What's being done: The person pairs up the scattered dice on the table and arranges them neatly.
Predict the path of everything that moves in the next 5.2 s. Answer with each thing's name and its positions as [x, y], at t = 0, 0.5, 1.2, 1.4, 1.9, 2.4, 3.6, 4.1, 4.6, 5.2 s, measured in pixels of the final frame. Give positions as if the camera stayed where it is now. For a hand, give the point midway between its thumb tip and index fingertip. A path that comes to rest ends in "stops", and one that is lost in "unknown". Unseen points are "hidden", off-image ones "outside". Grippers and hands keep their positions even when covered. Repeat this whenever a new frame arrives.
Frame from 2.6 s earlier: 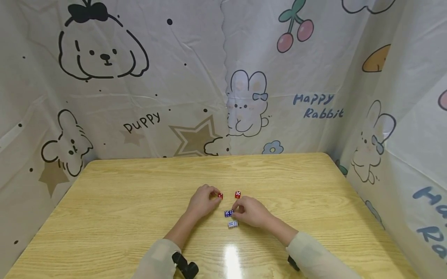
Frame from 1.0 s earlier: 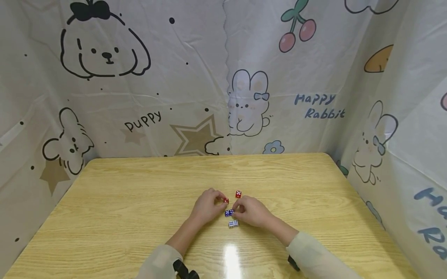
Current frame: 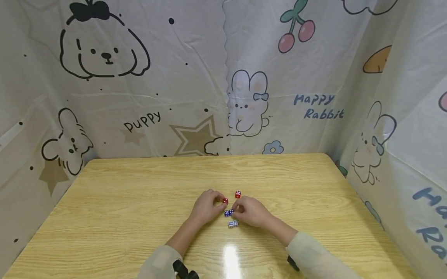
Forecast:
right hand: [232, 211] [232, 211] [232, 211] [233, 211] [237, 205] [240, 201] [241, 192] stops

